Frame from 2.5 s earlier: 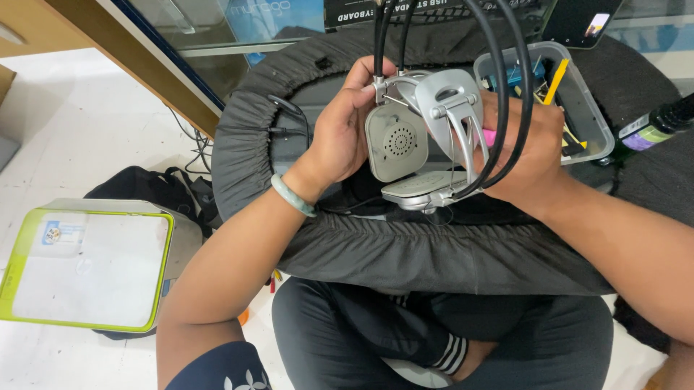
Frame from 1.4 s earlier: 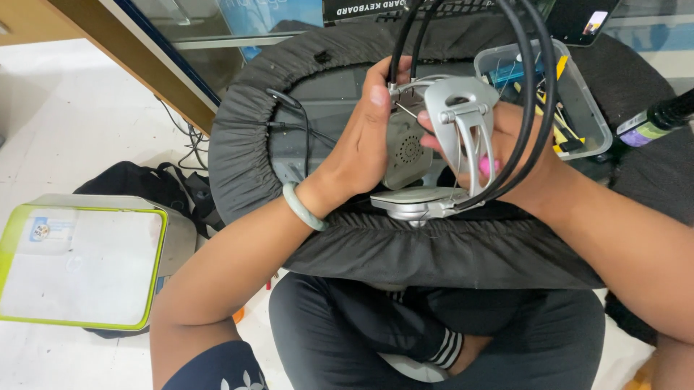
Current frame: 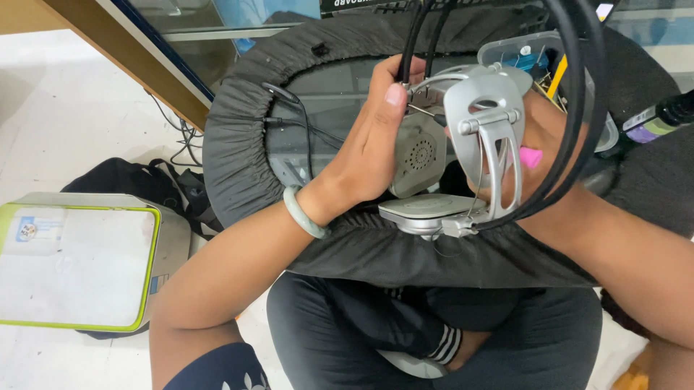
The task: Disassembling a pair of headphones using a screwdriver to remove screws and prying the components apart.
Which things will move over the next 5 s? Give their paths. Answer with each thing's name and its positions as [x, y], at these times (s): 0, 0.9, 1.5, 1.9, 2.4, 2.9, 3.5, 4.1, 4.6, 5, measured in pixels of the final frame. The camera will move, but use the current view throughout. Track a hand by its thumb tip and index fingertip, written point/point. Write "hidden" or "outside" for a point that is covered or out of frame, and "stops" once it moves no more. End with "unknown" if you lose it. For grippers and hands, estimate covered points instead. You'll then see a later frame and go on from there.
silver headphones with black headband: [468, 135] [470, 134] [470, 135] [464, 131] [457, 134] [461, 134] [459, 132] stops
black screwdriver with pink cap: [447, 122] [449, 121] [454, 123] [475, 127] [473, 129] [474, 123] [492, 119] [489, 123] [480, 110] [483, 113]
left hand: [392, 87]/[422, 64] [390, 86]/[421, 66] [385, 81]/[420, 66] [392, 83]/[421, 72] [392, 84]/[424, 78] [391, 83]/[421, 77] stops
right hand: [462, 125]/[461, 112] [450, 138]/[459, 129] [472, 143]/[447, 111] [479, 124]/[481, 151] [440, 133]/[443, 128] [467, 126]/[467, 134] [485, 109]/[499, 142] [463, 115]/[499, 157] [464, 106]/[498, 136] [456, 120]/[506, 141]

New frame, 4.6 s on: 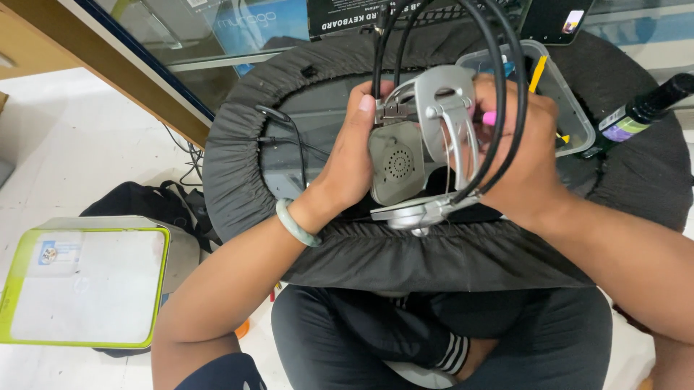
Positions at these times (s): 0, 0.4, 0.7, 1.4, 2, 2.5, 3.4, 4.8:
black screwdriver with pink cap: [447, 119] [448, 122] [447, 119] [440, 123] [433, 116] [435, 116] [419, 111] [417, 109]
left hand: [365, 100]/[394, 91] [361, 99]/[392, 91] [361, 99]/[390, 88] [358, 96]/[386, 81] stops
right hand: [431, 116]/[466, 142] [424, 130]/[471, 147] [455, 118]/[481, 146] [450, 126]/[468, 134] [443, 117]/[450, 110] [458, 119]/[454, 103] [453, 109]/[454, 109] [442, 114]/[444, 109]

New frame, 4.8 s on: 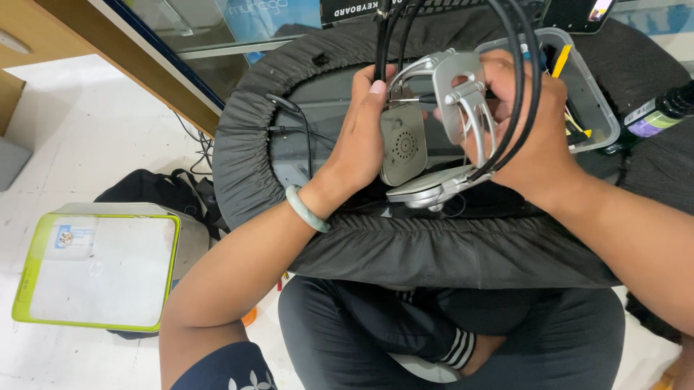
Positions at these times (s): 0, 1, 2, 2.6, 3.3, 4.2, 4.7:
silver headphones with black headband: [447, 119] [449, 117] [460, 128] [463, 127] [472, 130] [474, 125] [440, 103]
black screwdriver with pink cap: [432, 100] [435, 96] [449, 138] [429, 145] [423, 150] [435, 139] [499, 103]
left hand: [375, 83]/[395, 72] [377, 90]/[395, 72] [384, 101]/[404, 71] [393, 101]/[411, 74] [398, 107]/[418, 81] [394, 103]/[411, 79] [365, 70]/[387, 39]
right hand: [457, 106]/[460, 100] [474, 102]/[483, 119] [415, 119]/[405, 103] [420, 112]/[411, 104] [418, 122]/[416, 106] [420, 113]/[414, 100] [466, 97]/[456, 86]

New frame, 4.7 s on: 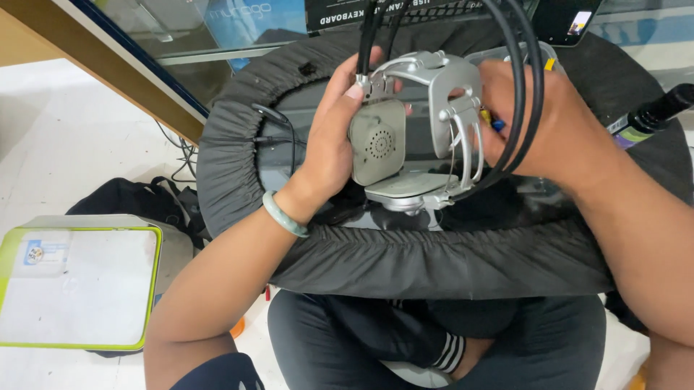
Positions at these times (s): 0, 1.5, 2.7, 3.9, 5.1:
silver headphones with black headband: [432, 119] [434, 128] stops
black screwdriver with pink cap: [490, 119] [425, 115] [426, 123] [430, 110] [427, 120]
left hand: [357, 87]/[377, 54] [351, 97]/[380, 77] [360, 103]/[389, 85] [359, 97]/[385, 84] [356, 98]/[381, 80]
right hand: [458, 114]/[447, 102] [456, 125]/[480, 130] [439, 139]/[434, 134] [431, 129]/[441, 124] [435, 131]/[450, 113]

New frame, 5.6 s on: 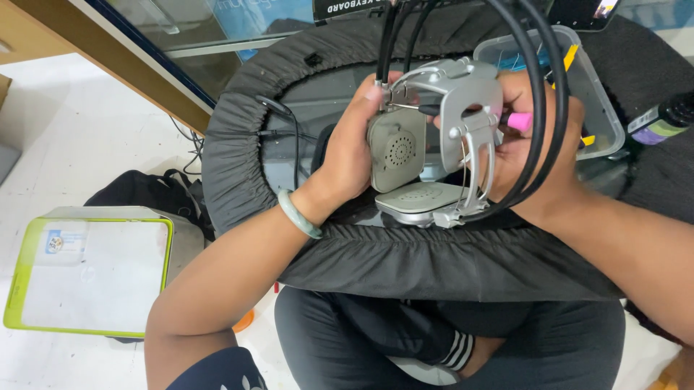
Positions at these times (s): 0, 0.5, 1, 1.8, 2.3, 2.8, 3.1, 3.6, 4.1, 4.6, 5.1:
silver headphones with black headband: [450, 125] [454, 124] [459, 127] [458, 128] [459, 128] [461, 126] [453, 122] [449, 122] [428, 119] [378, 97] [321, 93]
black screwdriver with pink cap: [438, 110] [438, 114] [457, 113] [457, 116] [455, 114] [450, 114] [440, 109] [438, 103] [439, 120] [491, 47] [438, 142]
left hand: [378, 90]/[404, 81] [389, 87]/[413, 100] [393, 95]/[412, 113] [390, 93]/[409, 117] [387, 94]/[400, 116] [385, 90]/[397, 116] [376, 87]/[386, 111] [369, 83]/[383, 104] [359, 79]/[343, 111] [309, 43]/[352, 60] [263, 38]/[317, 37]
right hand: [439, 121]/[456, 120] [454, 110]/[459, 104] [424, 123]/[455, 118] [427, 122]/[464, 114] [438, 133]/[435, 117] [444, 112]/[451, 120] [441, 120]/[453, 110] [440, 116]/[440, 98] [457, 123]/[459, 122] [516, 62]/[514, 47] [446, 135]/[421, 114]

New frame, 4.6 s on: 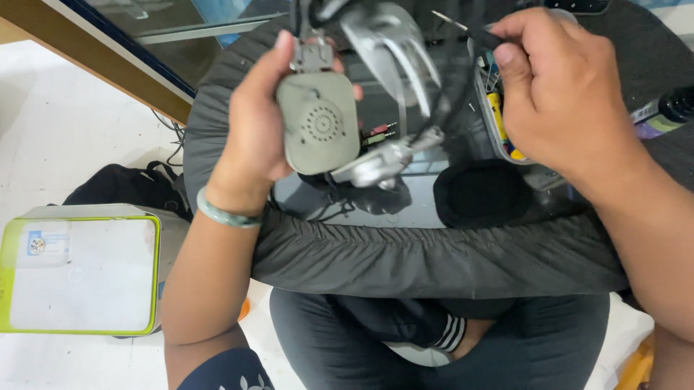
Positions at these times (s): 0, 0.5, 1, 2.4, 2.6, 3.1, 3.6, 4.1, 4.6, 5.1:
silver headphones with black headband: [363, 95] [302, 93] [294, 92] [281, 73] [290, 73] [379, 96] [422, 116] [424, 118] [424, 118] [429, 127]
black screwdriver with pink cap: [483, 37] [428, 137] [384, 141] hidden [376, 11] [439, 34] [405, 93] [407, 93] [407, 94] [414, 99]
black ear pad: hidden hidden hidden hidden [344, 24] [365, 42] [400, 70] stops
left hand: [285, 39]/[335, 55] [233, 35]/[294, 31] [215, 32]/[260, 39] [202, 20]/[256, 17] [206, 14]/[269, 12] [293, 38]/[351, 48] [341, 63]/[380, 80] [345, 64]/[375, 61] [346, 64]/[373, 70] [364, 73]/[385, 96]
right hand: [509, 54]/[507, 37] [436, 129]/[410, 108] [394, 144]/[396, 132] [344, 51]/[350, 62] [365, 25]/[372, 32] [439, 60]/[431, 48] [407, 97]/[410, 87] [409, 98]/[414, 82] [410, 100]/[411, 83] [394, 106]/[392, 80]

